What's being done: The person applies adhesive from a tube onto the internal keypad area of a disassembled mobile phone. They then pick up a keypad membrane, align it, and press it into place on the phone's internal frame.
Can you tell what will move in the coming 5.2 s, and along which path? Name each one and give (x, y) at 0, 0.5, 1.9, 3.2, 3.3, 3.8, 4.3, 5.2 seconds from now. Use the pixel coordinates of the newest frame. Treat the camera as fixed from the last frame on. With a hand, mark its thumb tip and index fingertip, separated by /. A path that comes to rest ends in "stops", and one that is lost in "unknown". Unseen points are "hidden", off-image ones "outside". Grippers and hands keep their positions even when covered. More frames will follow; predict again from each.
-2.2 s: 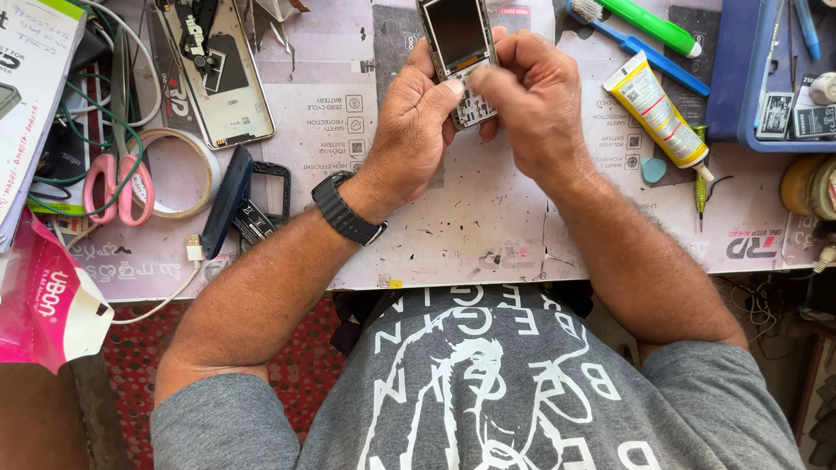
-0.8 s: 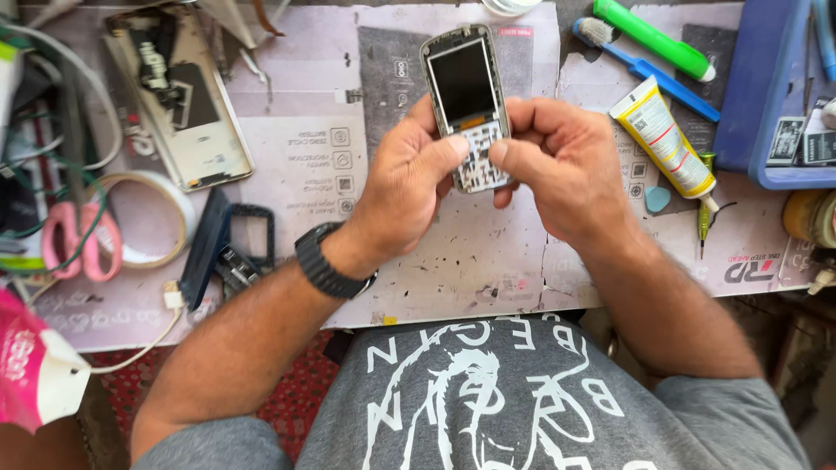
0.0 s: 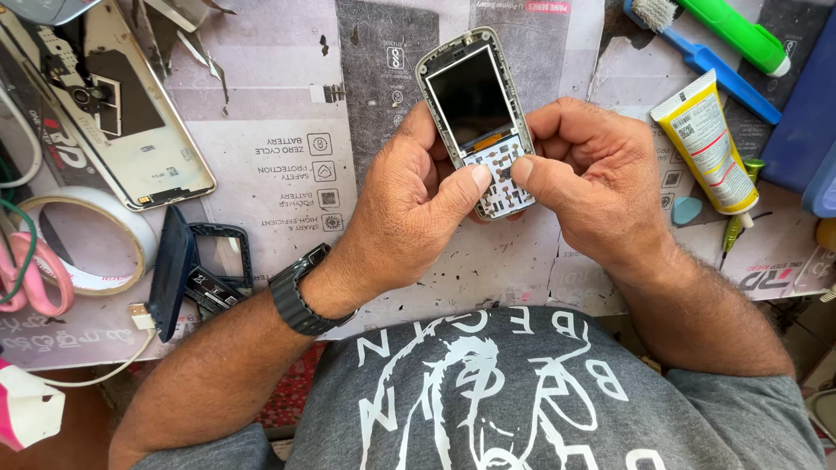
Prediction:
disassembled keypad phone: (478, 124) (483, 128) (487, 131) (488, 136) (493, 150) (501, 157) (503, 156) (516, 174)
left hand: (481, 170)/(485, 112) (483, 180)/(485, 119) (490, 181)/(487, 133) (498, 158)/(515, 117) (504, 174)/(523, 130) (506, 197)/(533, 130) (478, 206)/(531, 116) (501, 207)/(545, 136)
right hand: (520, 165)/(508, 144) (522, 159)/(512, 143) (527, 156)/(511, 145) (544, 136)/(572, 119) (529, 139)/(572, 98) (544, 123)/(573, 76) (511, 178)/(555, 115) (523, 233)/(565, 252)

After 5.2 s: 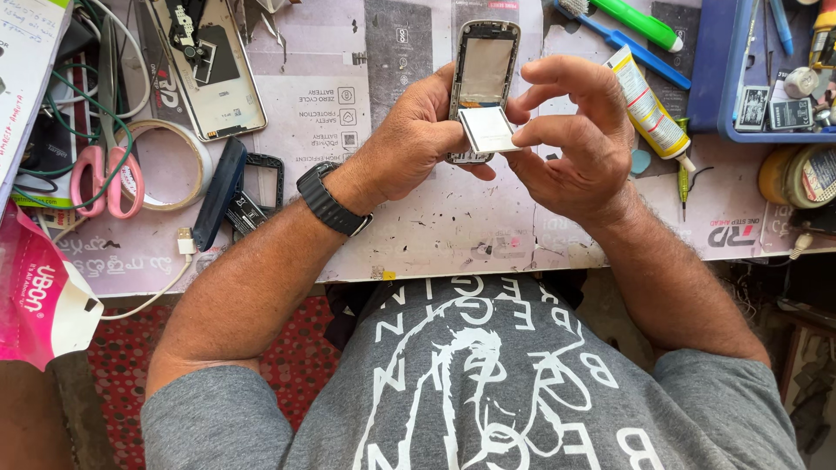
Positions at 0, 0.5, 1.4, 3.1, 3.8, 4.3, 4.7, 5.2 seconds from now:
disassembled keypad phone: (482, 90) (482, 89) (484, 91) (457, 98) (469, 103) (464, 105) (467, 109) (466, 112)
blue toothbrush: (622, 40) (622, 40) (622, 40) hidden (507, 51) (522, 54) (543, 62) (534, 68)
left hand: (476, 124)/(503, 74) (475, 129)/(502, 73) (465, 144)/(506, 78) (461, 97)/(485, 84) (497, 114)/(505, 35) (491, 112)/(502, 43) (493, 114)/(505, 44) (494, 117)/(505, 50)
right hand: (492, 138)/(519, 130) (495, 138)/(519, 135) (499, 107)/(535, 88) (611, 22)/(624, 23) (547, 66)/(532, 50) (552, 67)/(538, 53) (553, 71)/(545, 60) (547, 75)/(539, 63)

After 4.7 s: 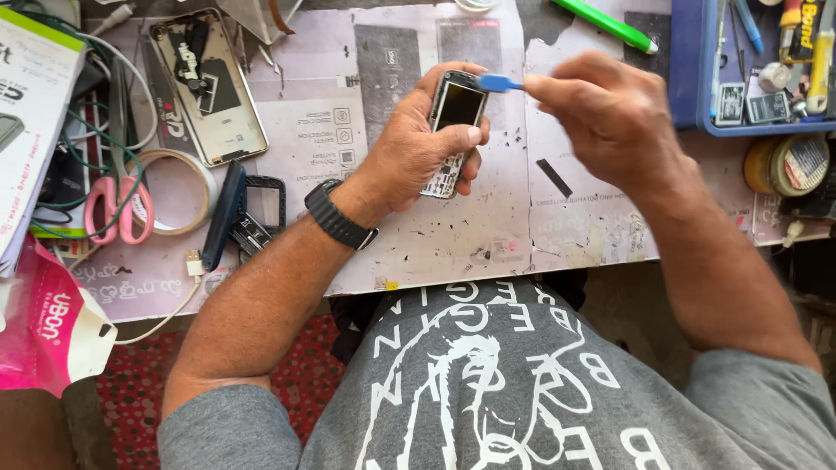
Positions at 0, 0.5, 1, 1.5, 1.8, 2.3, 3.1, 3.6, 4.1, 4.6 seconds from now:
disassembled keypad phone: (453, 132) (453, 135) (455, 135) (454, 131) (453, 133) (449, 133) (429, 127) (444, 137) (458, 96) (417, 102)
blue toothbrush: (519, 86) (511, 92) (480, 82) (503, 86) (488, 83) (519, 90) (655, 68) (645, 103) stops
left hand: (477, 135)/(483, 72) (478, 137)/(484, 77) (479, 136)/(485, 75) (480, 135)/(486, 76) (476, 135)/(482, 77) (465, 111)/(479, 72) (406, 67)/(455, 86) (417, 72)/(471, 91) (484, 124)/(449, 75) (417, 80)/(424, 69)
right hand: (528, 93)/(519, 84) (524, 97)/(514, 87) (517, 94)/(504, 85) (527, 97)/(516, 86) (519, 100)/(511, 90) (534, 102)/(529, 92) (644, 83)/(645, 72) (512, 114)/(525, 83) (468, 79)/(474, 51) (632, 102)/(621, 100)

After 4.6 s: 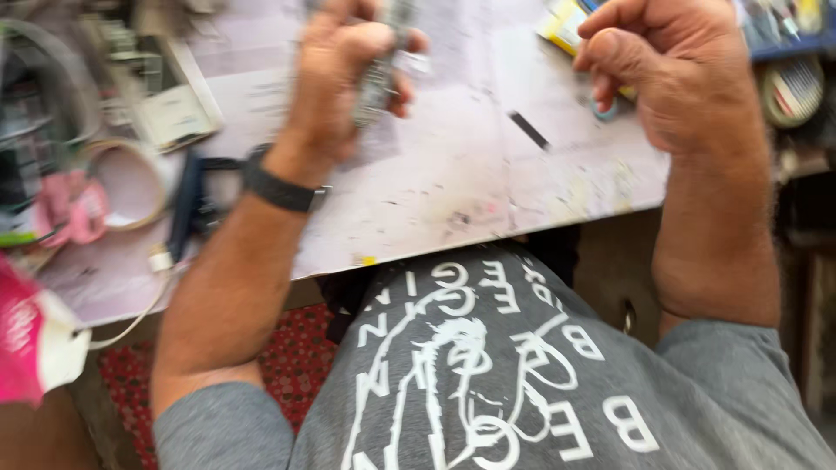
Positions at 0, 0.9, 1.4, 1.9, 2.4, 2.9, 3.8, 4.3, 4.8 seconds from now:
disassembled keypad phone: (384, 59) hidden hidden hidden (337, 8) (338, 52) (270, 55) stops
black phone battery: (229, 212) (229, 212) (229, 212) (254, 218) (281, 225) (442, 90) (347, 132) (352, 148) (352, 148)
left hand: (379, 33)/(386, 22) (253, 92)/(247, 82) unknown
right hand: (601, 29)/(591, 31) (456, 140)/(458, 126) (259, 206)/(246, 186) (254, 216)/(248, 185) (321, 240)/(290, 236) (457, 99)/(459, 62) (497, 175)/(516, 165) (537, 128)/(559, 119) unknown

